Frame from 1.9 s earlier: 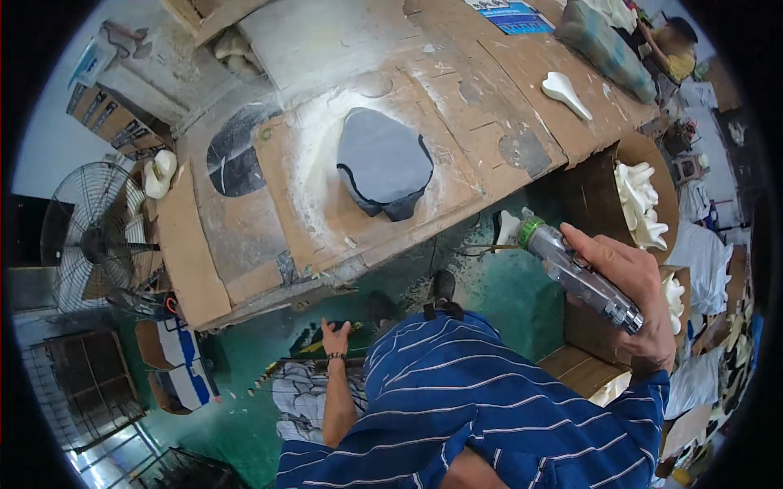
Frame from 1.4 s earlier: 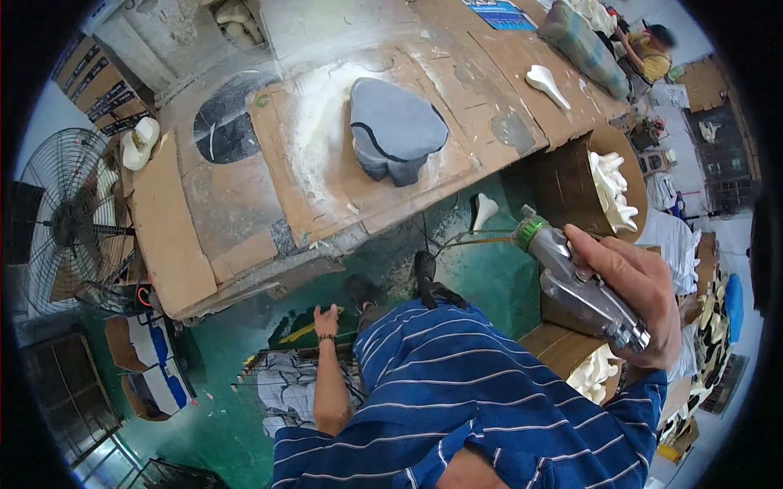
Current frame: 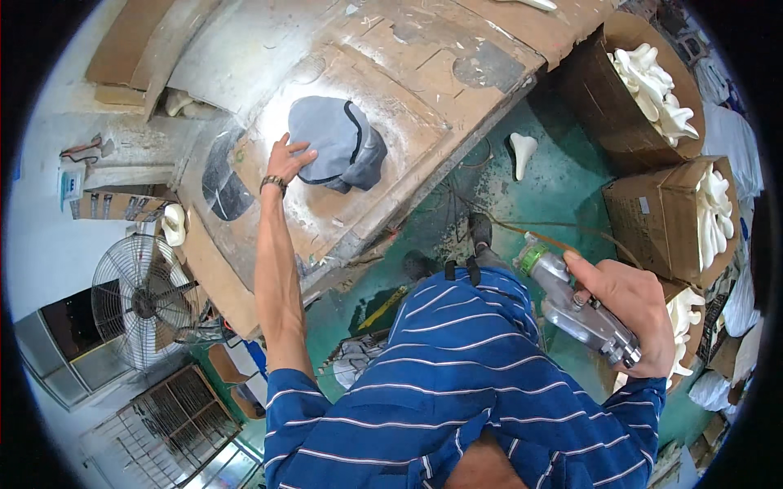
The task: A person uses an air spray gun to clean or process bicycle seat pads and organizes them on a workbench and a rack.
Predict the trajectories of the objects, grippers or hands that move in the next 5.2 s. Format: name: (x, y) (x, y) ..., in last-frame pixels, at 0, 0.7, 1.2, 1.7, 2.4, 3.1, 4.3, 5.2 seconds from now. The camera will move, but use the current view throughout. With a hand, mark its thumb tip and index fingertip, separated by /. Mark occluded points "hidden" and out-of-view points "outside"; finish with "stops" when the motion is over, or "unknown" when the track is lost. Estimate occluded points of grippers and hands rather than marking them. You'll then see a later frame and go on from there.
metal air spray gun with green collar: (577, 308) (534, 186) (501, 204) (484, 224) (564, 148) (596, 109) (369, 160) hidden
gray seat cover with black edging: (325, 138) (321, 138) (321, 138) (321, 138) (321, 135) outside (387, 40) (387, 40)
left hand: (315, 155)/(306, 143) (337, 273)/(337, 272) (388, 318)/(391, 315) (339, 263)/(337, 257) (320, 178)/(311, 173) (308, 9)/(300, 6) (403, 298)/(406, 296) (400, 311)/(402, 309)
right hand: (575, 328)/(575, 248) (548, 238)/(507, 131) (514, 261)/(475, 138) (489, 272)/(459, 158) (573, 185)/(536, 95) (618, 141)/(582, 80) (372, 190)/(357, 113) (228, 351)/(206, 321)

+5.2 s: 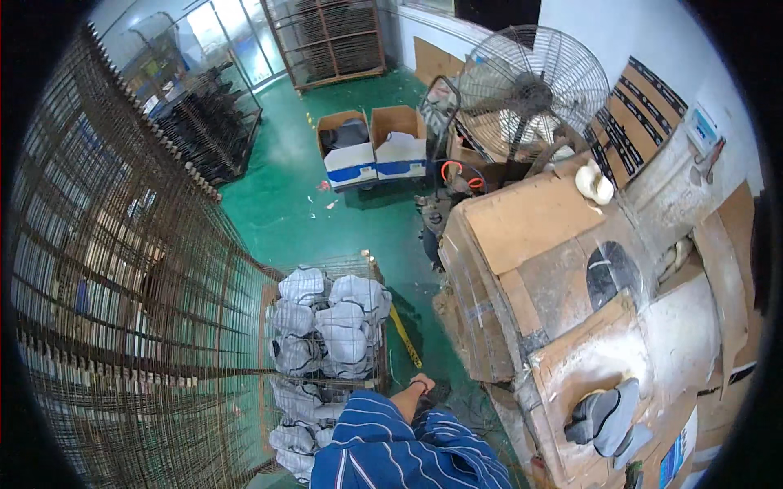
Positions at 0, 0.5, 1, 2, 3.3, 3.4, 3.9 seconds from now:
left hand: (428, 391)/(426, 391) (443, 385)/(442, 386) (438, 378)/(440, 380) (586, 398)/(590, 388) (500, 399)/(504, 389) (487, 398)/(490, 390) (543, 403)/(548, 392)
right hand: (621, 446)/(640, 421) (616, 464)/(639, 439) outside outside unknown

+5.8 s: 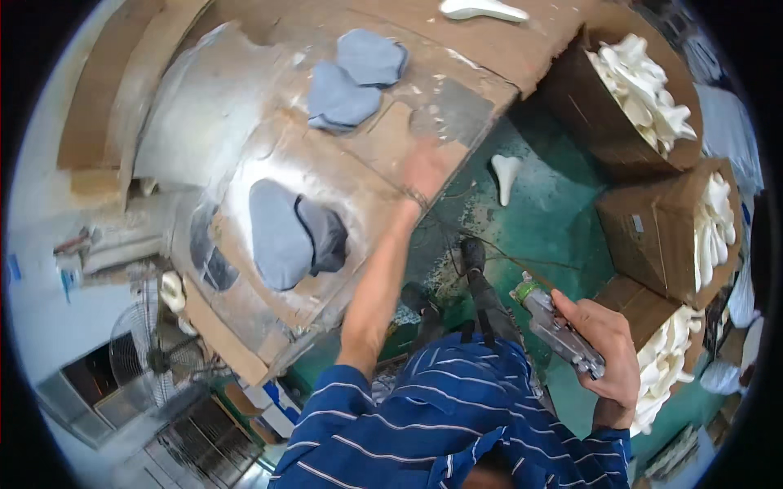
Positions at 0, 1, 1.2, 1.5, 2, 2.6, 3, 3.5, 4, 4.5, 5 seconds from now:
metal air spray gun with green collar: (558, 325) (293, 439) (276, 462) outside outside (439, 476) (448, 442) (355, 444) (336, 432) (390, 456) (409, 458)
left hand: (437, 156)/(429, 136) (388, 348)/(390, 346) (382, 347)/(384, 343) (366, 340)/(366, 334) (255, 286)/(249, 275) (277, 266)/(264, 257) (281, 271)/(267, 266) (257, 301)/(246, 291) (333, 344)/(328, 339) (318, 329)/(313, 322) (265, 307)/(253, 300)
right hand: (564, 353)/(560, 291) (322, 456)/(256, 409) (297, 473)/(241, 432) outside/(250, 475) outside (453, 479)/(423, 454) (461, 453)/(425, 411) (382, 455)/(313, 412) (354, 455)/(312, 396) (417, 475)/(355, 423) (437, 456)/(365, 433)

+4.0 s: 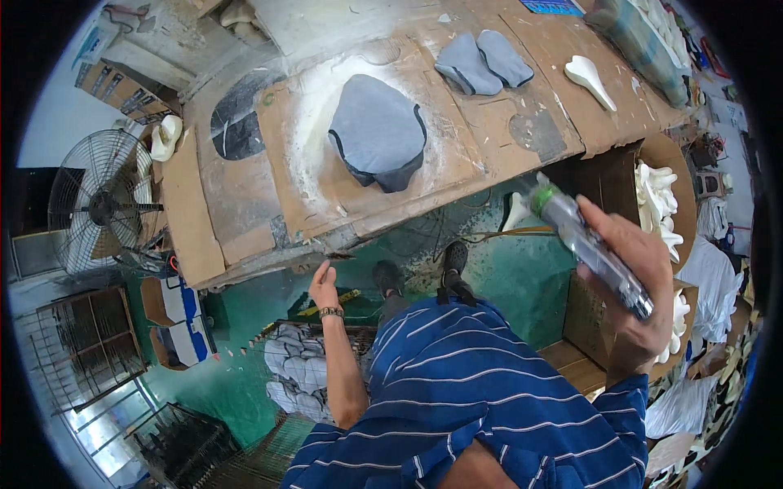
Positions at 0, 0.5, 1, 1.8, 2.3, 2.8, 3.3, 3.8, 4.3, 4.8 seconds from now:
metal air spray gun with green collar: (591, 247) (602, 296) (609, 302) (635, 290) (627, 288) (619, 293) (642, 267) (622, 237) (517, 253) (382, 417)
gray seat cover with black edging: (377, 125) (377, 125) (377, 125) (389, 111) (506, 10) (553, 60) (549, 80) stops
left hand: (332, 267)/(326, 260) (335, 240)/(330, 231) (327, 175)/(318, 160) (360, 113)/(355, 105) outside (552, 72)/(536, 56) (465, 233)/(461, 226) (360, 313)/(364, 311) (356, 302)/(359, 299) (336, 261)/(333, 255)
right hand: (586, 286)/(586, 202) (601, 332)/(600, 244) (606, 318)/(606, 255) (626, 307)/(637, 253) (621, 313)/(633, 263) (616, 313)/(625, 277) (639, 284)/(641, 234) (620, 261)/(614, 196) (538, 294)/(500, 184) (403, 431)/(357, 369)

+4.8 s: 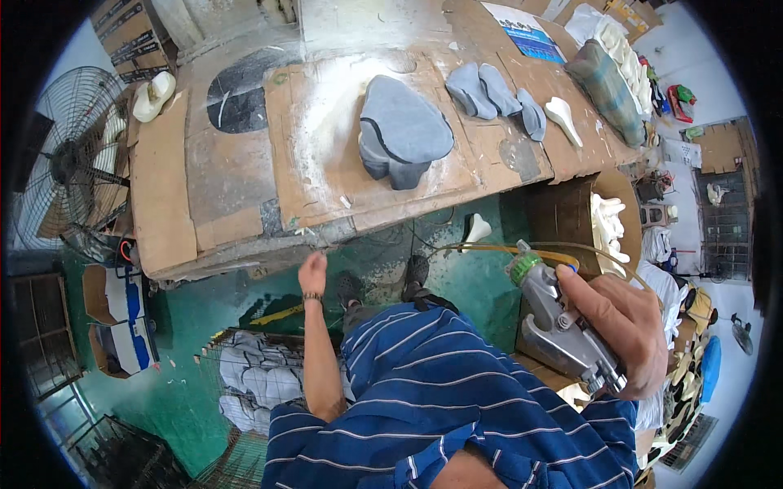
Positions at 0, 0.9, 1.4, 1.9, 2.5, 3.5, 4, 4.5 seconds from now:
metal air spray gun with green collar: (564, 320) (563, 343) (589, 326) (614, 284) (619, 237) (625, 245) (630, 244) (628, 252)
gray seat cover with black edging: (405, 121) (409, 120) (417, 123) (432, 122) (465, 109) (465, 109) (456, 112) (481, 107)
left hand: (323, 257)/(318, 252) (382, 124)/(377, 112) (378, 126)/(371, 115) (366, 140)/(360, 121) (332, 187)/(323, 173) (336, 214)/(327, 205) (382, 142)/(376, 131) (414, 99)/(408, 90)
right hand: (560, 344)/(566, 264) (568, 355)/(573, 300) (587, 341)/(591, 295) (610, 301)/(615, 254) (618, 256)/(615, 205) (619, 255)/(626, 205) (625, 257)/(628, 214) (625, 268)/(626, 229)

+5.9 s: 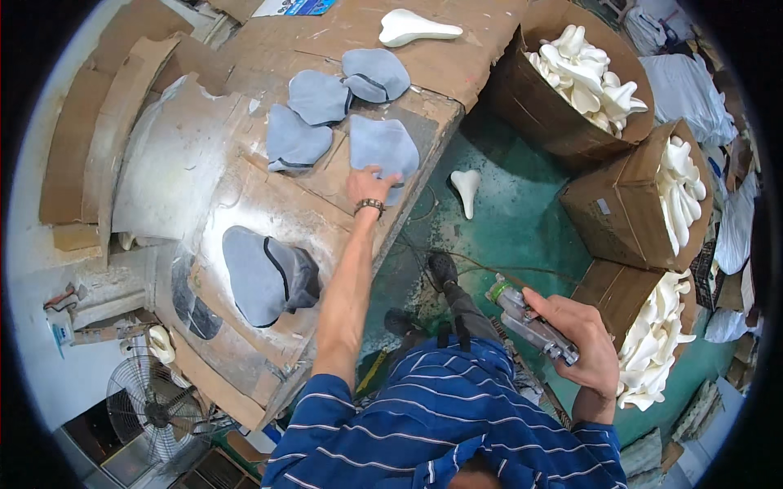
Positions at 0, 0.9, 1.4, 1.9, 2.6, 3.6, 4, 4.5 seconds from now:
metal air spray gun with green collar: (532, 320) (397, 392) (274, 461) outside outside (342, 428) (357, 458) (380, 460)
gray seat cover with black edging: (257, 275) (257, 275) (257, 275) (257, 275) (251, 289) (232, 314) stops
left hand: (397, 175)/(374, 169) (370, 352)/(368, 352) (376, 368)/(381, 369) (322, 360)/(324, 354) (254, 300)/(244, 293) (241, 334)/(237, 325) (317, 372)/(317, 367) (285, 360)/(283, 354)
right hand: (547, 351)/(529, 290) (412, 417)/(373, 349) (303, 476)/(240, 436) outside outside/(356, 485) (384, 457)/(310, 399) (380, 465)/(320, 432) (401, 455)/(335, 435)

